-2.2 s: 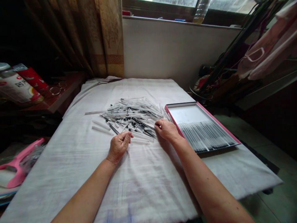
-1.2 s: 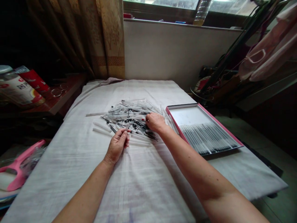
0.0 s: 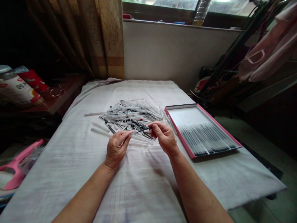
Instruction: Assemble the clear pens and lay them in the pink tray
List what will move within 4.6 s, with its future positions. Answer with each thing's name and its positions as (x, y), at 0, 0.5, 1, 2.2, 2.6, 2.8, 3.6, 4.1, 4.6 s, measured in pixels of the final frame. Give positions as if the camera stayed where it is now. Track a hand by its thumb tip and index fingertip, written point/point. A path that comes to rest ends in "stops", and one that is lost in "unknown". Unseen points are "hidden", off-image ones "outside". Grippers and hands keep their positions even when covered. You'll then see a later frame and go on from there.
clear pen barrel: (128, 134) (124, 132) (123, 132) (134, 135) (134, 136) (135, 135) (137, 138) stops
small black pen tip: hidden hidden (135, 126) (142, 137) stops
left hand: (130, 137)/(133, 132) (125, 135)/(128, 130) (124, 133)/(126, 128) (132, 139)/(135, 134) (133, 140)/(136, 134) (133, 140)/(137, 135) stops
right hand: (153, 124)/(148, 127) (143, 134)/(138, 131) (135, 130)/(136, 132) (141, 138)/(141, 135) (141, 139)/(140, 136) (141, 139)/(141, 136) (142, 138)/(142, 143) (141, 141)/(141, 138) (142, 140)/(141, 141)

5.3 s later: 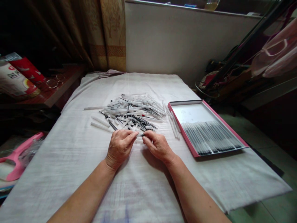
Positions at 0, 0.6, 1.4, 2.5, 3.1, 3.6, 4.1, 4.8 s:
clear pen barrel: (139, 134) (140, 129) (131, 134) (138, 134) (137, 135) (139, 135) (140, 135) (142, 140)
clear pen cap: hidden hidden (144, 135) (148, 129) (155, 128) (150, 129) (149, 130) (146, 139)
left hand: (135, 138)/(139, 133) (134, 137)/(137, 131) (124, 127)/(126, 127) (136, 140)/(138, 134) (136, 140)/(138, 134) (137, 140)/(140, 135) (138, 141)/(142, 135) (137, 143)/(142, 141)
right hand: (143, 138)/(142, 140) (147, 132)/(148, 143) (144, 134)/(144, 141) (149, 129)/(145, 130) (155, 126)/(152, 123) (150, 128)/(152, 125) (149, 129)/(148, 126) (146, 141)/(143, 140)

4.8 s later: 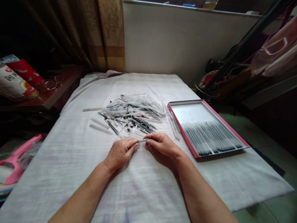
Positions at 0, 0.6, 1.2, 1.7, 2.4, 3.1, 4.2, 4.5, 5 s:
clear pen barrel: (142, 141) (141, 142) (145, 134) (208, 128) (205, 136) hidden hidden hidden hidden
clear pen barrel: hidden hidden hidden hidden hidden (173, 125) (134, 136) (121, 137) (126, 131)
left hand: (137, 145)/(142, 142) (136, 145)/(141, 143) (139, 142)/(142, 138) (138, 142)/(142, 140) (138, 143)/(141, 141) (135, 137)/(134, 141) (130, 133)/(131, 132) (122, 128)/(124, 132) (129, 132)/(132, 129)
right hand: (146, 142)/(142, 141) (144, 144)/(142, 144) (151, 129)/(151, 130) (201, 116)/(200, 114) (197, 125)/(196, 125) (169, 121)/(167, 121) (141, 139)/(139, 139) (158, 121)/(157, 122) (162, 118)/(160, 119)

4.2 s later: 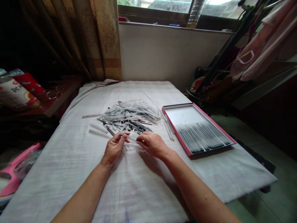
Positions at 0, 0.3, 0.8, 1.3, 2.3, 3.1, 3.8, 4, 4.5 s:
clear pen barrel: (131, 138) (119, 139) (124, 133) (128, 135) (128, 133) (129, 134) (130, 134) stops
black ink refill: hidden (151, 121) (149, 121) (143, 120) hidden hidden hidden hidden hidden
small black pen tip: hidden hidden hidden hidden hidden (148, 128) (139, 135) stops
left hand: (128, 135)/(129, 135) (120, 131)/(123, 135) (127, 135)/(130, 132) (130, 139)/(130, 133) (126, 138)/(131, 131) (128, 139)/(132, 132) stops
right hand: (138, 141)/(137, 141) (154, 123)/(153, 125) (157, 121)/(155, 122) (154, 107)/(154, 111) (147, 127)/(146, 127) (148, 129)/(147, 125) (141, 137)/(137, 135) stops

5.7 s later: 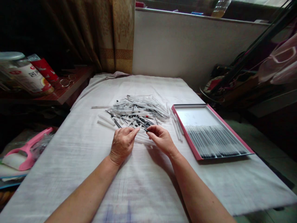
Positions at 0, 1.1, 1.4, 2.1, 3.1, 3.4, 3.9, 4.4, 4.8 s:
clear pen barrel: (138, 129) (141, 132) (142, 132) (141, 132) (143, 132) (143, 132) (143, 131) (145, 134) (159, 125)
left hand: (134, 135)/(140, 128) (135, 136)/(142, 129) (136, 136)/(142, 130) (135, 136)/(141, 130) (136, 136)/(143, 131) (137, 137)/(142, 132) (139, 136)/(141, 130) (141, 138)/(142, 132) (133, 127)/(136, 127)
right hand: (147, 133)/(146, 131) (147, 135)/(145, 133) (147, 134)/(147, 137) (147, 135)/(145, 135) (147, 134)/(149, 141) (147, 135)/(148, 140) (149, 132)/(150, 141) (149, 135)/(148, 137) (164, 127)/(162, 129)

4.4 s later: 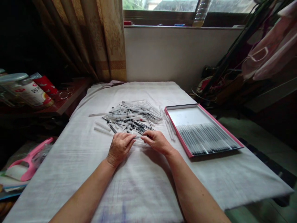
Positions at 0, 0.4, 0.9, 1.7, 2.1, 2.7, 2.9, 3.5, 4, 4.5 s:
clear pen barrel: (138, 136) (151, 127) (154, 126) (139, 129) (143, 132) (139, 132) (139, 133) (139, 136) (140, 138) (139, 139)
small pen end plug: hidden hidden (130, 126) (123, 130) (127, 139) (127, 135) (127, 135) (129, 138) stops
left hand: (134, 140)/(135, 135) (128, 131)/(131, 131) (129, 131)/(128, 134) (123, 131)/(122, 129) (132, 143)/(130, 139) (128, 139)/(127, 138) (127, 139)/(127, 138) (129, 140)/(129, 138) (130, 141)/(132, 139) (131, 140)/(132, 139)
right hand: (142, 137)/(142, 139) (156, 129)/(154, 131) (159, 127)/(157, 126) (148, 129)/(148, 131) (152, 127)/(151, 129) (152, 130)/(149, 130) (151, 132)/(149, 131) (150, 134)/(147, 134) (147, 140)/(145, 141) (146, 139)/(143, 140)

